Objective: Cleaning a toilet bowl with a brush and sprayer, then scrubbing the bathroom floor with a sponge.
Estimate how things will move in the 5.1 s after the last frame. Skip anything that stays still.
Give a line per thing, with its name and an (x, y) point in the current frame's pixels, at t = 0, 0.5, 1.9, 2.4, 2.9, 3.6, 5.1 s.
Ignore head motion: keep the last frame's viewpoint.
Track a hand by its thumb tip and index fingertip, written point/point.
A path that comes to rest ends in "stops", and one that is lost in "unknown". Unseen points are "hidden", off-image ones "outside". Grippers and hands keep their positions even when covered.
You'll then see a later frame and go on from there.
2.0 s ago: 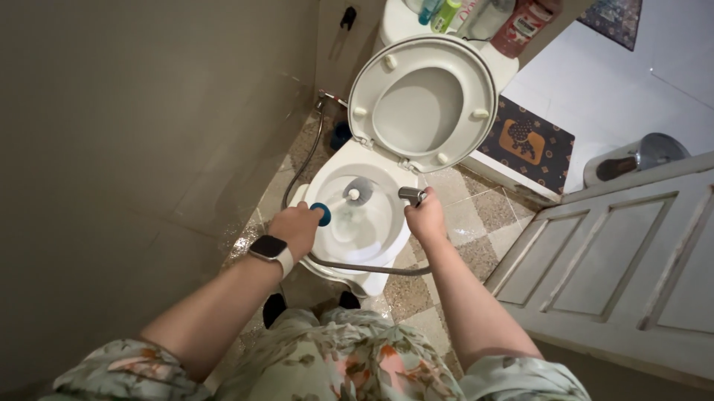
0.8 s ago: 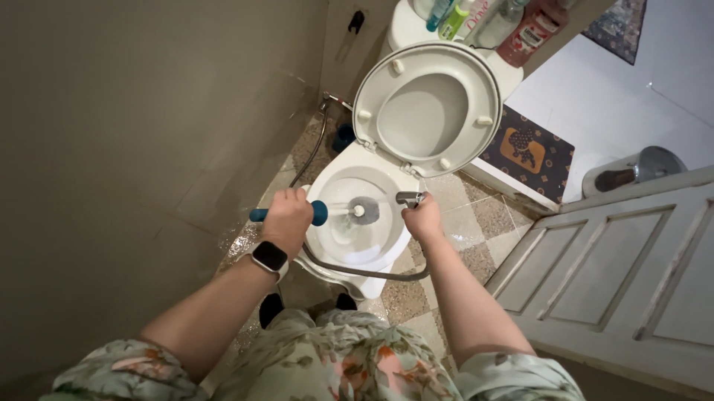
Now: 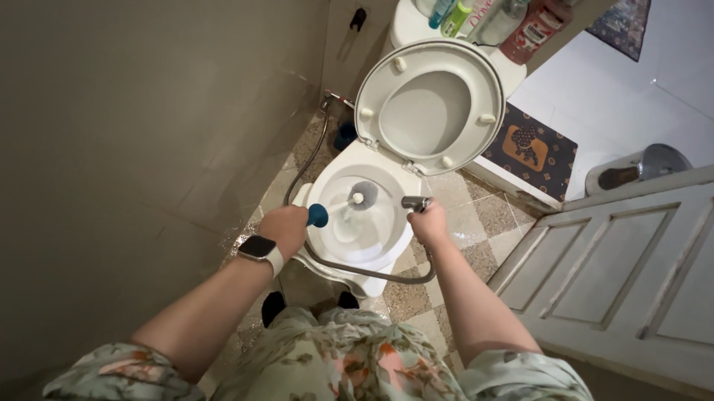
toilet brush with blue handle: (318, 215) (323, 221) (370, 210) (365, 222) (357, 196) (337, 209) (310, 212)
chrome bidet sprayer: (416, 205) (413, 207) (394, 226) (401, 224) (419, 208) (414, 209) (402, 222)
left hand: (297, 225)/(297, 227) (322, 237)/(313, 226) (378, 201)/(376, 203) (377, 217)/(377, 213) (347, 219)/(344, 219) (328, 219)/(318, 226) (297, 221)/(301, 225)
right hand: (410, 220)/(416, 212) (405, 222)/(413, 214) (394, 240)/(402, 232) (396, 240)/(403, 232) (414, 226)/(420, 215) (411, 226)/(415, 216) (395, 237)/(405, 228)

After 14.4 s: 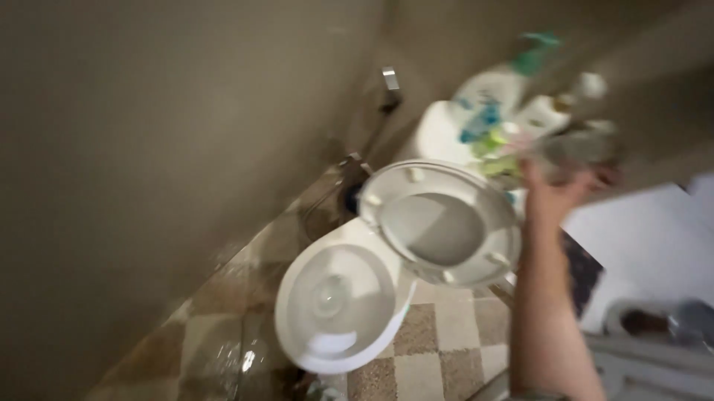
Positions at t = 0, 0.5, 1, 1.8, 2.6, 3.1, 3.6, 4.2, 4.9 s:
clear bottle of yellow liquid: (571, 151) (437, 161) (277, 280) (160, 369) outside outside (122, 381) (291, 291) outside
right hand: (526, 159)/(586, 165) (417, 165)/(448, 135) (275, 302)/(242, 257) (159, 396)/(86, 385) outside outside (125, 398)/outside (255, 313)/(213, 282) outside

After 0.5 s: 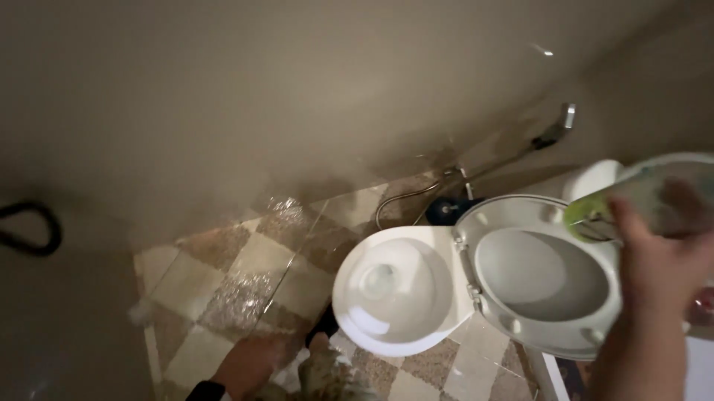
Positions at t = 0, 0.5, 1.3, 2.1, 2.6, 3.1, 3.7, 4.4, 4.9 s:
clear bottle of yellow liquid: (641, 203) (423, 229) (304, 245) (162, 348) (129, 367) (289, 236) (446, 243) outside outside
left hand: (274, 361)/(279, 357) outside outside outside outside outside outside (201, 314)/(234, 269) (302, 334)/(339, 293)
right hand: (616, 197)/(670, 184) (404, 247)/(409, 194) (282, 267)/(255, 225) (159, 364)/(91, 362) (131, 380)/(59, 394) (272, 251)/(228, 219) (394, 245)/(394, 200) outside outside

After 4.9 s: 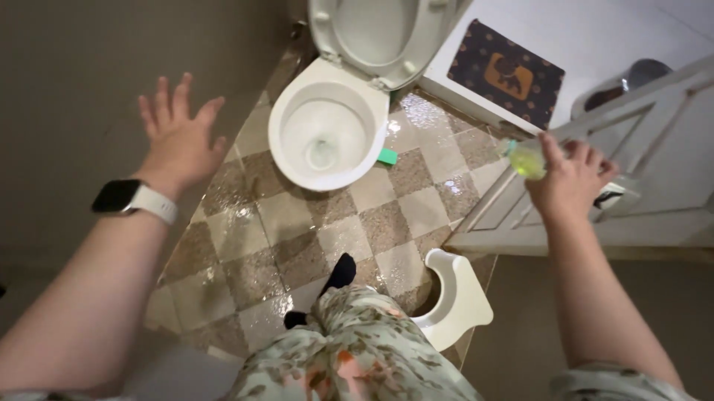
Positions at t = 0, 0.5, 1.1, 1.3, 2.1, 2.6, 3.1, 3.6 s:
clear bottle of yellow liquid: (569, 176) (670, 142) (531, 290) (494, 328) outside outside outside (560, 384)
left hand: (228, 144)/(224, 99) (299, 101)/(304, 66) (383, 131)/(399, 110) (389, 143)/(409, 126) (407, 193)/(426, 189) (421, 197)/(438, 188) (417, 203)/(437, 188) (374, 179)/(387, 159)
right hand: (528, 180)/(541, 134) (614, 133)/(663, 99) (504, 274)/(539, 256) (468, 307)/(505, 288) outside outside outside (549, 366)/(589, 396)

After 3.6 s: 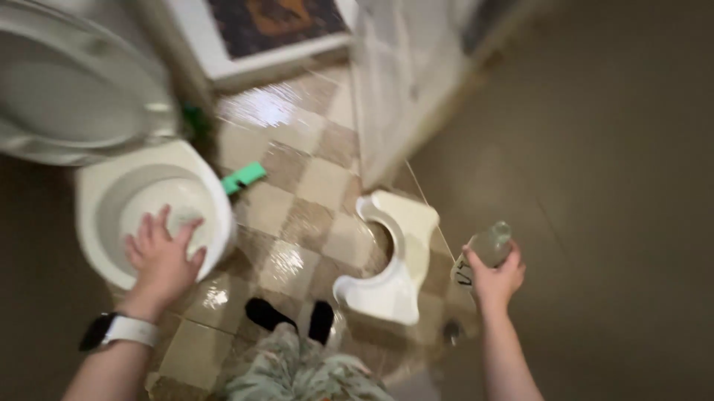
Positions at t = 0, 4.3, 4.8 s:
left hand: (204, 250)/(201, 221) (200, 345)/(177, 350) (200, 353)/(184, 356)

